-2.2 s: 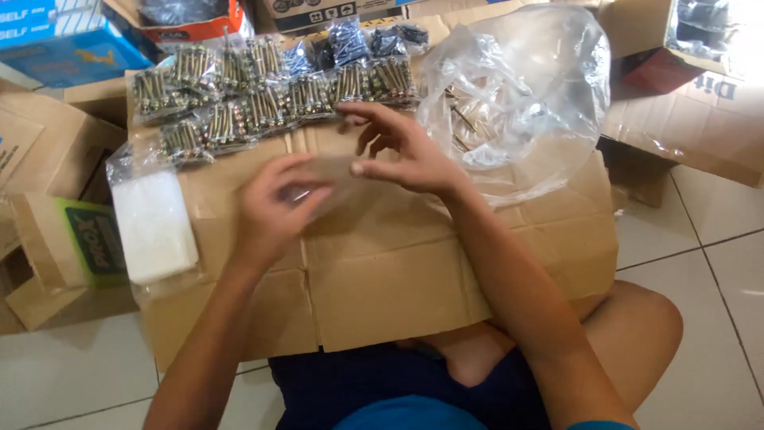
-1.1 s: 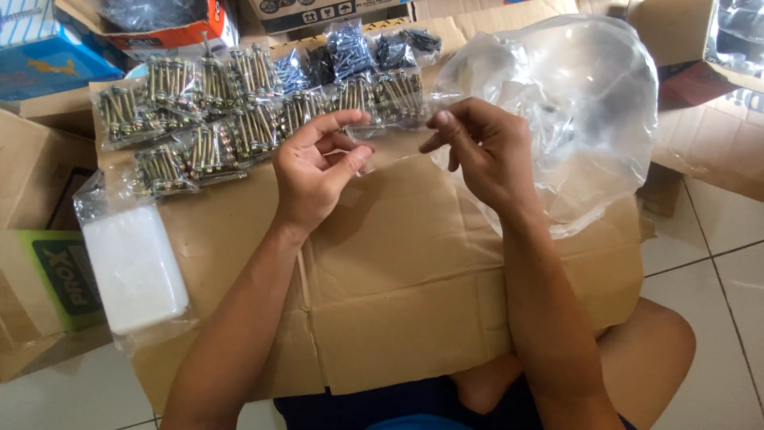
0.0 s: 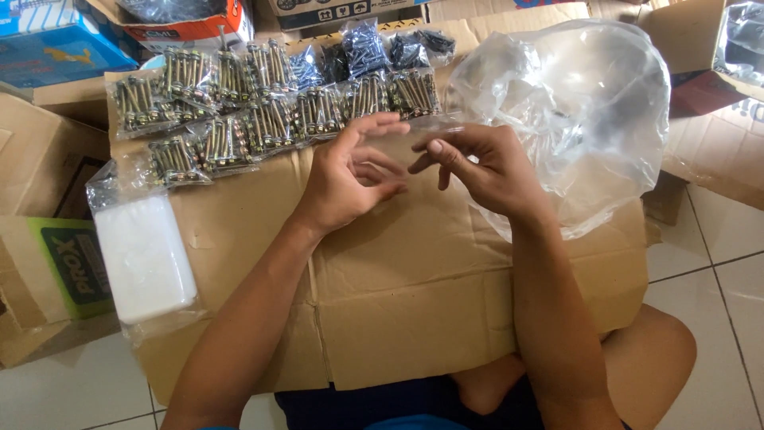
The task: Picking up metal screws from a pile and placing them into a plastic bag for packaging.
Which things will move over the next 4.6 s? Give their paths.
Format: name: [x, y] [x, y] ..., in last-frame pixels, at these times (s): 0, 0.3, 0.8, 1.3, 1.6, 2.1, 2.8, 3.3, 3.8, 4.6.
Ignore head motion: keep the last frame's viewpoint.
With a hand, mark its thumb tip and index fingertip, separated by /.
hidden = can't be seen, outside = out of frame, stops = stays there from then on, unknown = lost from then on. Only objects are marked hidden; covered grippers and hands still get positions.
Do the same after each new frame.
small clear plastic bag: [400, 146] [377, 152] [344, 132] [365, 148] [385, 169] [392, 168] [393, 163] [389, 154] [391, 163] [394, 158]
long brass-colored screw: hidden hidden hidden [509, 116] [437, 154] [429, 172] [411, 166] [399, 156] [397, 172] [388, 164]
left hand: [406, 192]/[393, 116] [394, 172]/[375, 108] [375, 158]/[334, 92] [397, 180]/[369, 110] [410, 198]/[396, 129] [410, 188]/[407, 130] [406, 173]/[398, 130] [396, 160]/[384, 124] [398, 162]/[402, 159] [403, 172]/[399, 147]
right hand: [427, 150]/[417, 146] [530, 108]/[492, 102] [487, 152]/[490, 141] [538, 114]/[525, 104] [464, 151]/[453, 146] [446, 179]/[439, 157] [443, 173]/[433, 162] [429, 179]/[415, 166] [416, 190]/[416, 176] [426, 169]/[420, 166]

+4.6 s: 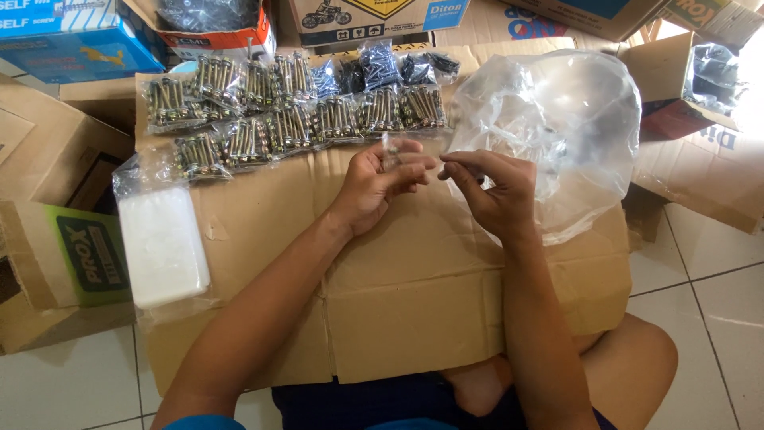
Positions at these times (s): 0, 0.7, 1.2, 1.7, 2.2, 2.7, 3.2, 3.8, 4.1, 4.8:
small clear plastic bag: [413, 155] [421, 154] [429, 158] [429, 167] [436, 166] [434, 167] [438, 162] [444, 180] [444, 186] [430, 179]
long brass-colored screw: [407, 161] [418, 157] [426, 162] [435, 176] [442, 185] [439, 185] [440, 177] [423, 171] [428, 175] [416, 173]
left hand: [422, 167]/[417, 147] [436, 168]/[428, 142] [446, 179]/[438, 145] [434, 173]/[436, 149] [439, 182]/[442, 155] [427, 190]/[436, 151] [426, 172]/[429, 164] [431, 180]/[435, 172] [435, 196]/[439, 162] [422, 183]/[429, 154]
right hand: [445, 163]/[441, 160] [477, 177]/[506, 157] [491, 192]/[506, 170] [514, 187]/[522, 165] [514, 188]/[525, 167] [483, 193]/[508, 161] [448, 194]/[457, 185] [453, 199]/[447, 189] [475, 202]/[458, 197] [468, 187]/[462, 182]

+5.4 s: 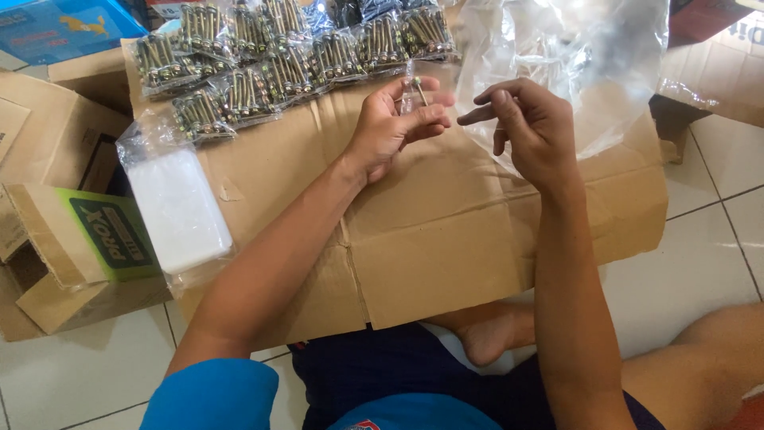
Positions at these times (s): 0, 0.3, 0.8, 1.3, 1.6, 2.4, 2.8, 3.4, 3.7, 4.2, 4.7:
small clear plastic bag: [434, 100] [433, 96] [413, 65] [421, 73] [426, 83] [408, 50] [410, 43] [409, 59] [408, 60] [409, 58] [350, 30]
long brass-colored screw: [423, 97] [424, 101] [396, 67] [413, 80] [411, 83] [384, 62] [390, 61] [388, 67] [388, 70] [389, 68] [331, 54]
left hand: [436, 112]/[434, 83] [443, 106]/[434, 86] [409, 77]/[400, 52] [431, 105]/[419, 49] [423, 106]/[422, 63] [396, 66]/[392, 40] [400, 66]/[398, 27] [410, 76]/[408, 38] [405, 68]/[410, 36] [398, 59]/[407, 32] [313, 18]/outside
right hand: [494, 96]/[485, 104] [496, 83]/[478, 96] [474, 56]/[465, 64] [486, 64]/[484, 70] [488, 73]/[481, 77] [458, 41]/[451, 45] [458, 49]/[446, 48] [450, 66]/[449, 53] [450, 67]/[447, 54] [482, 39]/[465, 29] [552, 67]/[538, 46]

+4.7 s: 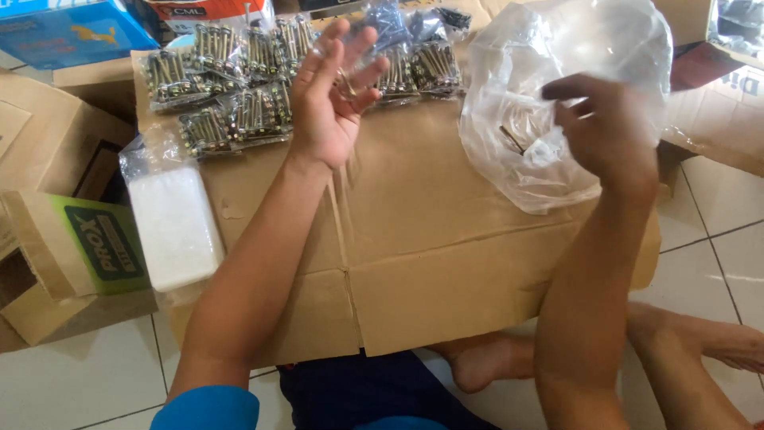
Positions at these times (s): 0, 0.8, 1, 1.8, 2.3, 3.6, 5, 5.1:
small clear plastic bag: [368, 62] [387, 64] [385, 66] [418, 88] [429, 111] [430, 117] stops
long brass-colored screw: [347, 84] [357, 87] [358, 87] [400, 103] [415, 116] [405, 117] hidden hidden
long brass-colored screw: hidden hidden hidden [553, 78] [475, 127] [445, 118] [412, 129] [413, 129]
left hand: [333, 49]/[341, 23] [354, 61]/[357, 30] [361, 65]/[359, 32] [424, 117]/[420, 68] [435, 123]/[435, 86] [435, 111]/[432, 89] [425, 101]/[436, 91] [417, 95]/[434, 90]
right hand: [559, 113]/[546, 92] [517, 159]/[520, 135] [517, 159]/[521, 152] [550, 90]/[548, 71] [496, 130]/[496, 113] [440, 137]/[453, 117] [467, 122]/[454, 128] [463, 124]/[456, 129]

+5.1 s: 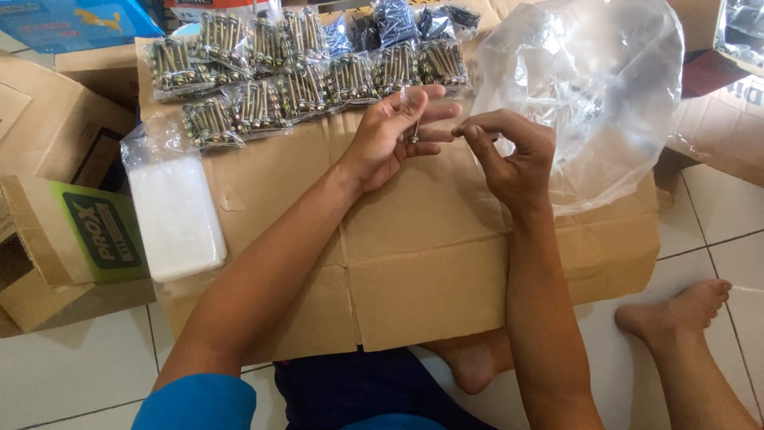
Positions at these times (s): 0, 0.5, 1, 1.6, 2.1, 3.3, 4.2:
small clear plastic bag: [434, 117] [417, 103] [423, 102] [423, 94] [435, 104] [431, 113] [444, 133]
long brass-colored screw: [415, 128] [404, 122] [409, 122] [409, 114] hidden hidden hidden
long brass-colored screw: hidden hidden hidden hidden [529, 105] [566, 125] [492, 148]
left hand: [421, 93]/[438, 89] [407, 95]/[414, 68] [414, 96]/[420, 73] [395, 83]/[421, 64] [423, 127]/[433, 75] [421, 121]/[431, 77] [445, 138]/[449, 100]
right hand: [466, 123]/[459, 129] [591, 113]/[568, 96] [555, 117]/[604, 36] [588, 76]/[586, 73] [527, 115]/[544, 109] [578, 127]/[579, 124] [518, 144]/[515, 143]

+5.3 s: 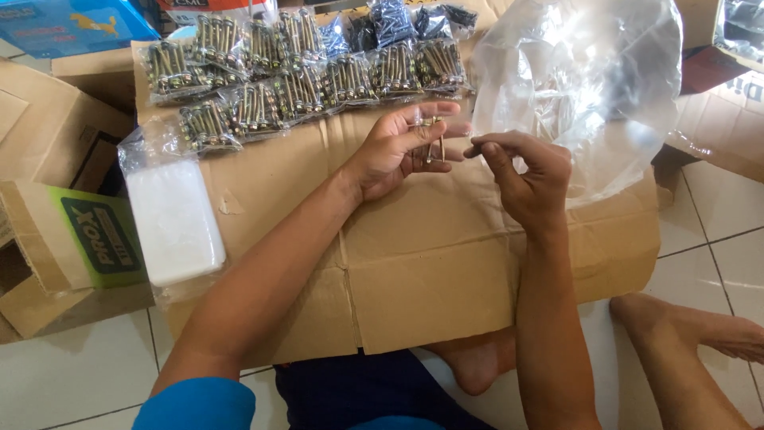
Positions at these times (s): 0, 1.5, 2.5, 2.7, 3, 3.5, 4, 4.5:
small clear plastic bag: [448, 136] [414, 77] [414, 72] [421, 84] [430, 98] [444, 120] [446, 130] [451, 137]
long brass-colored screw: hidden hidden [549, 72] [545, 96] [537, 98] [569, 114] [560, 126] [518, 130]
left hand: [441, 121]/[454, 108] [387, 87]/[388, 46] [395, 92]/[386, 46] [412, 107]/[405, 60] [423, 118]/[417, 70] [430, 135]/[431, 85] [434, 144]/[441, 97] [443, 154]/[449, 104]
right hand: [484, 139]/[472, 139] [516, 70]/[523, 71] [558, 89]/[553, 60] [549, 113]/[545, 82] [554, 114]/[552, 97] [568, 134]/[556, 108] [567, 146]/[541, 112] [549, 137]/[537, 124]

